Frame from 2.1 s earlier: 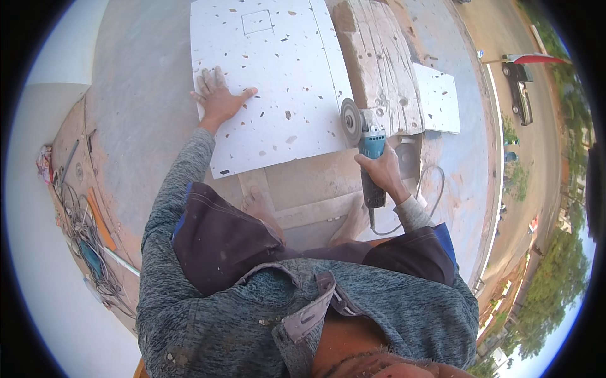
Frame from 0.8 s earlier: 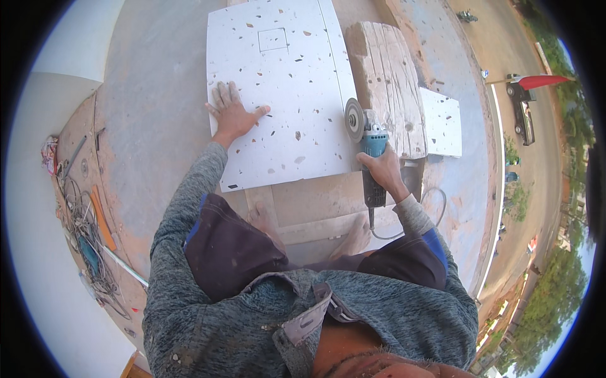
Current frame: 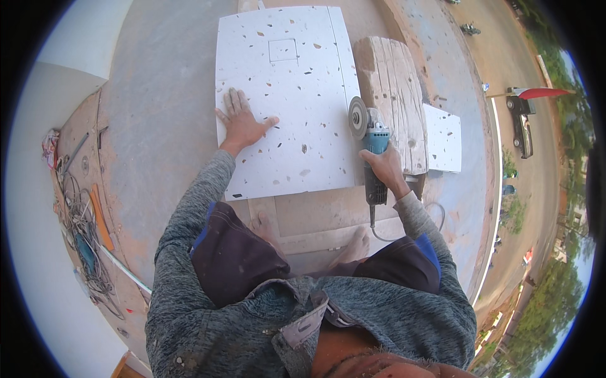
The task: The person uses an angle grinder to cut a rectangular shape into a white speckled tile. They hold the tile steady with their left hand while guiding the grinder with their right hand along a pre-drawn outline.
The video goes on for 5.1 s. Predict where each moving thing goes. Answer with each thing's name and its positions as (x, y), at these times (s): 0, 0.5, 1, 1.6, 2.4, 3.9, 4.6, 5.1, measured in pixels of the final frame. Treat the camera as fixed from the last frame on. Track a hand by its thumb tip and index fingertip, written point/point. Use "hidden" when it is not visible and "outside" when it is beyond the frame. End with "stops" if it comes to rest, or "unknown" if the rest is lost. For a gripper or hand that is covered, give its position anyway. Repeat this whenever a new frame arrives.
teal and black angle grinder: (375, 146) (375, 135) (373, 126) (372, 114) (371, 99) (365, 75) (363, 65) (361, 57)
right hand: (363, 153)/(378, 145) (363, 144)/(376, 136) (362, 134)/(375, 127) (362, 122)/(373, 117) (360, 107)/(370, 103) (355, 82)/(363, 82) (353, 73)/(362, 71) (352, 65)/(360, 66)

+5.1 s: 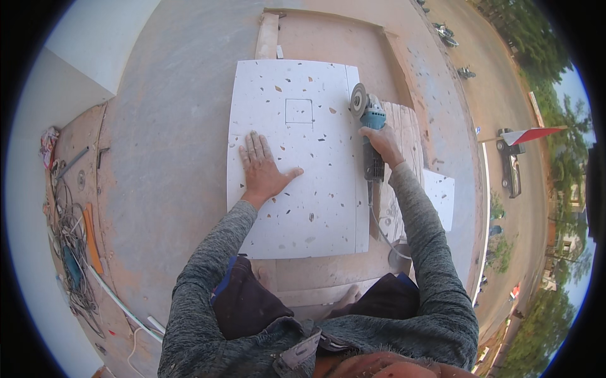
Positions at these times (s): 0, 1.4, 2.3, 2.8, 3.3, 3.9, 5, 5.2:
teal and black angle grinder: (372, 123) (372, 106) (370, 96) (369, 92) (367, 87) (367, 82) stops
right hand: (362, 131)/(369, 130) (362, 113)/(367, 113) (361, 103)/(369, 105) (361, 99)/(368, 102) (359, 93)/(366, 96) (358, 88)/(365, 89) stops

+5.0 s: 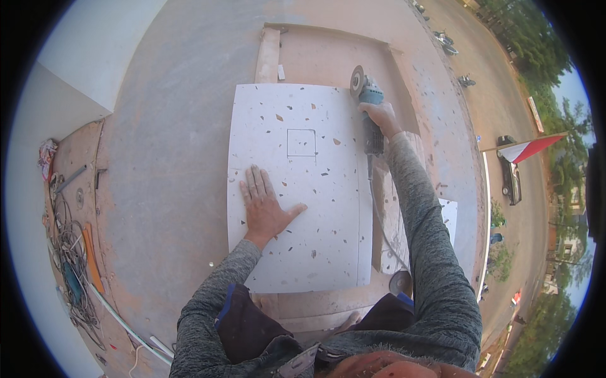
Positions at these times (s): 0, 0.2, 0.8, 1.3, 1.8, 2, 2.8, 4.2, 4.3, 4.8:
teal and black angle grinder: (370, 102) (373, 103) (372, 111) (374, 120) (376, 128) (376, 129) (373, 110) (372, 115) (374, 115) (373, 121)
right hand: (361, 107)/(367, 109) (362, 108)/(368, 110) (363, 117)/(370, 118) (364, 127)/(372, 128) (366, 137)/(372, 137) (366, 138)/(371, 139) (363, 117)/(372, 118) (364, 121)/(371, 123) (363, 121)/(370, 124) (364, 128)/(372, 130)

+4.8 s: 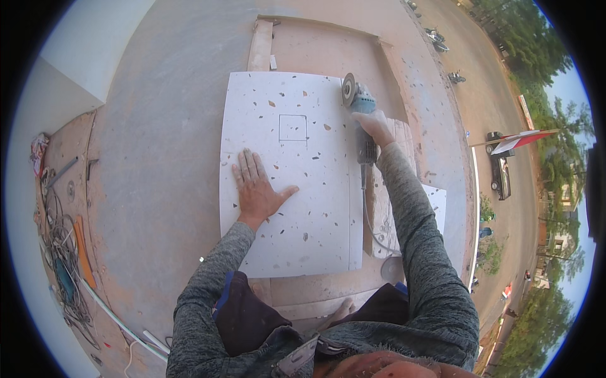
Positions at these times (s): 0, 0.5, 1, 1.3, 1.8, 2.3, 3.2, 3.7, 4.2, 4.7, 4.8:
teal and black angle grinder: (363, 110) (363, 114) (365, 116) (366, 115) (366, 118) (374, 131) (413, 215) (381, 280) stops
right hand: (354, 116)/(362, 119) (354, 120)/(360, 123) (355, 124)/(360, 126) (355, 124)/(360, 126) (355, 127)/(360, 126) (364, 136)/(366, 134) (404, 220)/(406, 212) (373, 286)/(380, 273) stops

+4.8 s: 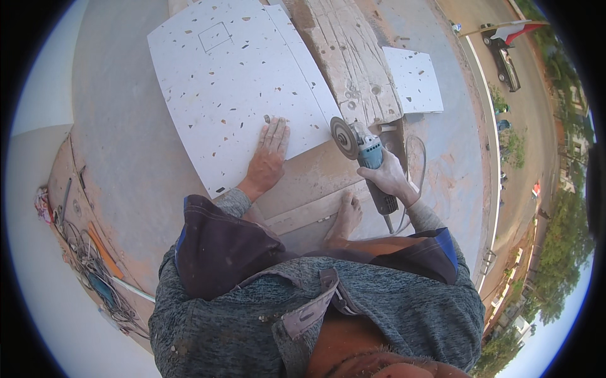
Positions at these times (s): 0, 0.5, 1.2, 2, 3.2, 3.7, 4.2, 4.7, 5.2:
teal and black angle grinder: (369, 160) (366, 152) (365, 149) (362, 141) (349, 109) (343, 96) (338, 83) (332, 74) (328, 66)
right hand: (362, 170)/(370, 154) (359, 161)/(367, 147) (358, 160)/(365, 144) (355, 152)/(363, 138) (341, 121)/(348, 111) (335, 109)/(341, 97) (330, 97)/(339, 88) (324, 87)/(333, 77) (322, 80)/(330, 74)

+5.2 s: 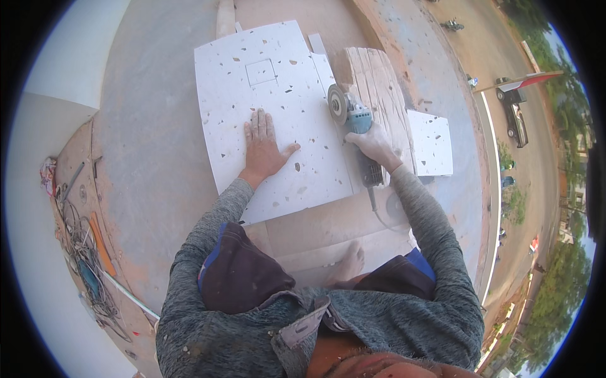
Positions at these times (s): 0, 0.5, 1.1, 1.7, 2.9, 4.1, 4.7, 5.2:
teal and black angle grinder: (358, 124) (355, 116) (352, 104) (348, 93) (342, 77) (338, 63) (335, 58) (333, 58)
right hand: (351, 138)/(358, 131) (348, 128)/(354, 118) (345, 118)/(352, 112) (342, 106)/(351, 102) (335, 88)/(347, 89) (329, 73)/(342, 74) (327, 68)/(339, 68) (326, 67)/(340, 65)

